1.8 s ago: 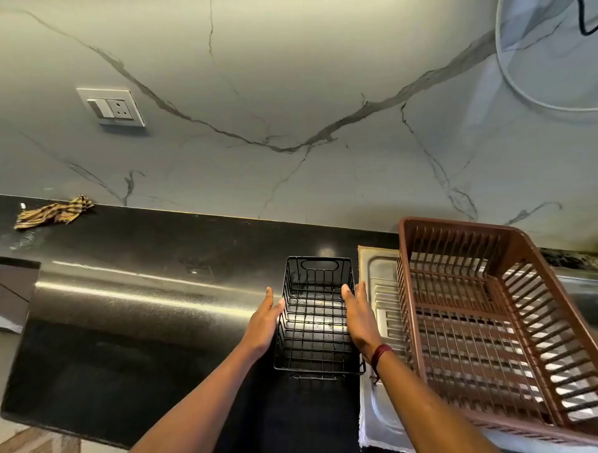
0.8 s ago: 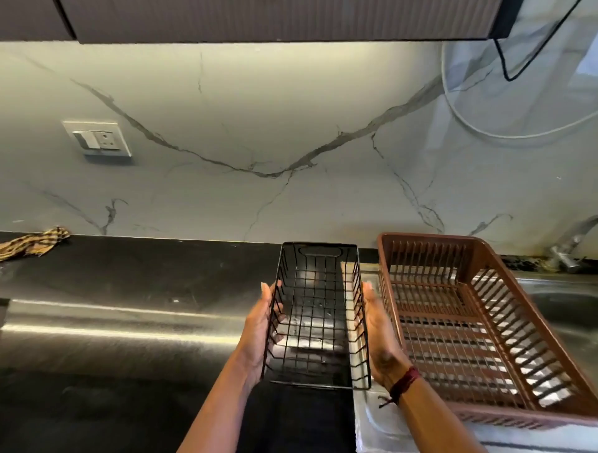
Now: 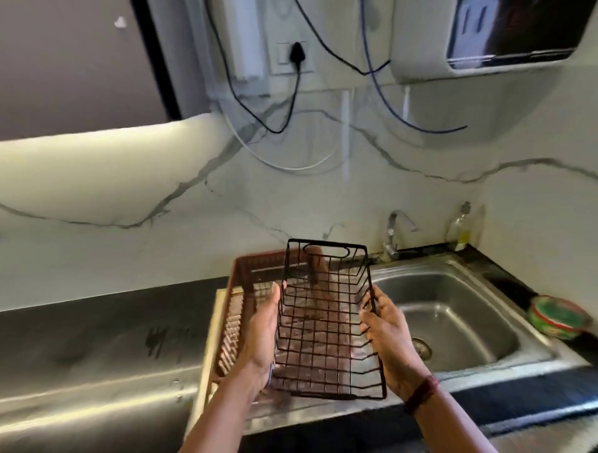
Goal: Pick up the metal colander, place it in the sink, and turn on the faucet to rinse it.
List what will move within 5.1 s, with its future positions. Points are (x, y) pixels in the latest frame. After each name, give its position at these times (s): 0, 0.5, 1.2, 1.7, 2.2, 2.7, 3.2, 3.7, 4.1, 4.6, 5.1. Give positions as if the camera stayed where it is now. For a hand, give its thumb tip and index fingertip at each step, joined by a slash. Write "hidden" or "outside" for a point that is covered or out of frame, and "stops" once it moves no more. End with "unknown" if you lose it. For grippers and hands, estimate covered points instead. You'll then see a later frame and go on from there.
black wire basket colander: (327, 319) (425, 313) (443, 306) (432, 299) (426, 292) (418, 295) (424, 293) (421, 291) (421, 283) (426, 283) (416, 282)
left hand: (281, 289)/(285, 279) (392, 279)/(391, 286) (421, 297)/(407, 309) (428, 300)/(420, 310) (427, 293)/(423, 301) (422, 295)/(419, 308) (435, 290)/(418, 310) (426, 287)/(412, 308) (433, 282)/(413, 299) (437, 281)/(415, 296) (429, 281)/(407, 299)
right hand: (362, 315)/(353, 289) (460, 314)/(446, 289) (461, 292)/(446, 282) (426, 276)/(414, 274) (398, 253)/(395, 248) (394, 268)/(382, 257) (390, 273)/(388, 276) (398, 276)/(397, 282) (392, 266)/(391, 272) (396, 269)/(396, 273) (394, 271)/(392, 277)

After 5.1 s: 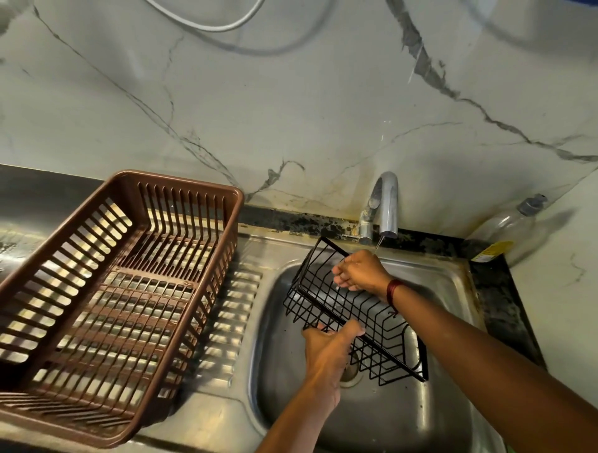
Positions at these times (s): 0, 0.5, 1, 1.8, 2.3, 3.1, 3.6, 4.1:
black wire basket colander: (356, 312) (347, 305) (339, 299) (334, 297) (326, 294) (335, 303) (342, 339) (371, 344)
left hand: (368, 329)/(331, 327) (361, 327)/(324, 324) (357, 324)/(324, 321) (352, 324)/(320, 319) (340, 326)/(314, 322) (250, 318)/(280, 319) (290, 319)/(296, 331) (341, 380)/(325, 321)
right hand: (343, 271)/(337, 278) (352, 280)/(343, 285) (365, 289)/(366, 298) (346, 268)/(346, 280) (367, 276)/(359, 268) (388, 298)/(380, 300) (357, 264)/(356, 271) (375, 267)/(360, 270)

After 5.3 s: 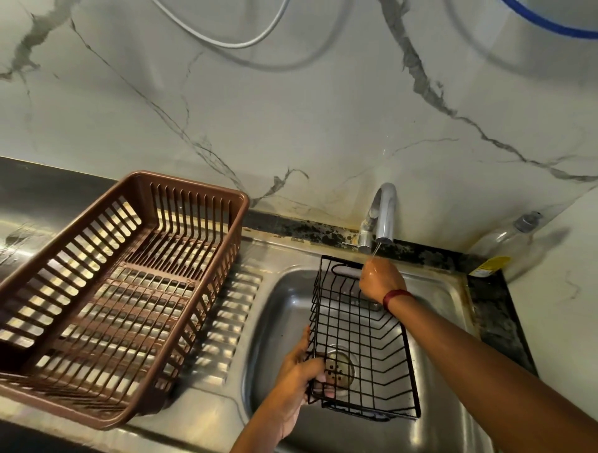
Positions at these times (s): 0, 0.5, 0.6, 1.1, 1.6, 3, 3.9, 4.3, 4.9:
black wire basket colander: (362, 340) (365, 339) (367, 345) (355, 331) (362, 342) (381, 327) (373, 314) (363, 321) (338, 304)
left hand: (332, 384)/(322, 328) (345, 385)/(324, 323) (341, 382)/(324, 325) (335, 383)/(315, 322) (319, 328)/(302, 313) (346, 338)/(337, 321) (335, 340)/(315, 310) (324, 337)/(294, 302) (300, 331)/(278, 296)
right hand: (364, 274)/(363, 281) (342, 279)/(334, 274) (347, 281)/(339, 280) (379, 278)/(376, 268) (376, 288)/(369, 292) (363, 288)/(360, 298) (347, 283)/(337, 288) (352, 295)/(343, 299) (357, 285)/(357, 294)

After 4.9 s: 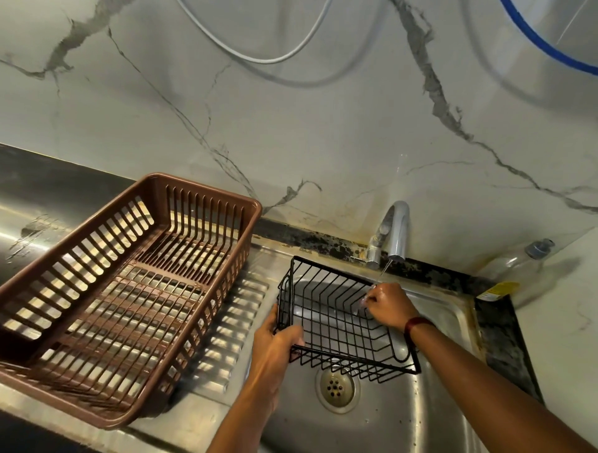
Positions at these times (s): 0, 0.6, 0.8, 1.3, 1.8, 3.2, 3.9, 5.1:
black wire basket colander: (346, 319) (348, 318) (355, 323) (349, 317) (337, 337) (388, 374) (385, 368) (370, 375)
left hand: (307, 344)/(286, 306) (308, 343)/(295, 316) (313, 345)/(295, 310) (317, 345)/(287, 295) (258, 306)/(285, 318) (354, 374)/(351, 366) (349, 369)/(345, 363) (307, 293)/(310, 306)
right hand: (364, 300)/(363, 309) (356, 295)/(357, 308) (356, 295)/(358, 310) (402, 327)/(416, 309) (393, 321)/(389, 332) (357, 296)/(351, 304) (361, 297)/(352, 299) (367, 305)/(368, 322)

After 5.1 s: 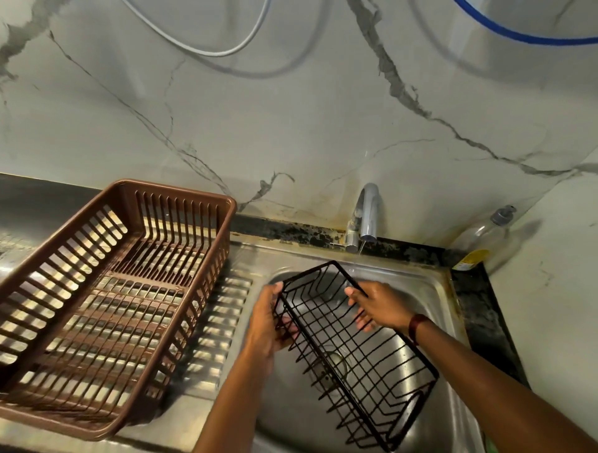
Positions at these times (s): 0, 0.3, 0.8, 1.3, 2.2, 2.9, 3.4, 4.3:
black wire basket colander: (355, 353) (364, 343) (366, 319) (371, 317) (337, 304) (360, 300) (387, 298) (365, 311)
left hand: (286, 281)/(292, 294) (316, 292)/(314, 304) (326, 335)/(317, 313) (337, 340)/(314, 299) (289, 331)/(289, 319) (304, 322)/(310, 293) (322, 309)/(339, 278) (302, 330)/(314, 296)
right hand: (348, 287)/(351, 303) (339, 278)/(343, 293) (356, 289)/(360, 302) (336, 279)/(335, 291) (350, 278)/(356, 290) (347, 304)/(344, 285) (345, 307)/(341, 271) (328, 330)/(320, 289)

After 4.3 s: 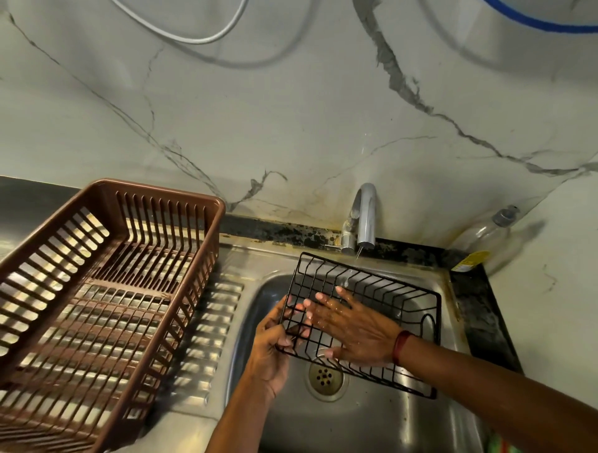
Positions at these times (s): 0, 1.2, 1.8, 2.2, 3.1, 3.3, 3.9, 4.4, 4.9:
black wire basket colander: (363, 322) (349, 321) (330, 310) (328, 312) (339, 327) (338, 311) (339, 305) (334, 307) (344, 316)
left hand: (295, 343)/(307, 306) (307, 364)/(290, 307) (292, 356)/(268, 299) (288, 351)/(265, 297) (314, 313)/(281, 310) (332, 292)/(294, 293) (320, 287)/(305, 298) (319, 292)/(297, 312) (325, 298)/(306, 320)
right hand: (323, 339)/(315, 295) (327, 287)/(355, 286) (321, 276)/(350, 286) (309, 285)/(324, 296) (347, 293)/(339, 298) (349, 275)/(342, 281) (323, 251)/(329, 232) (312, 248)/(313, 245) (323, 270)/(333, 263)

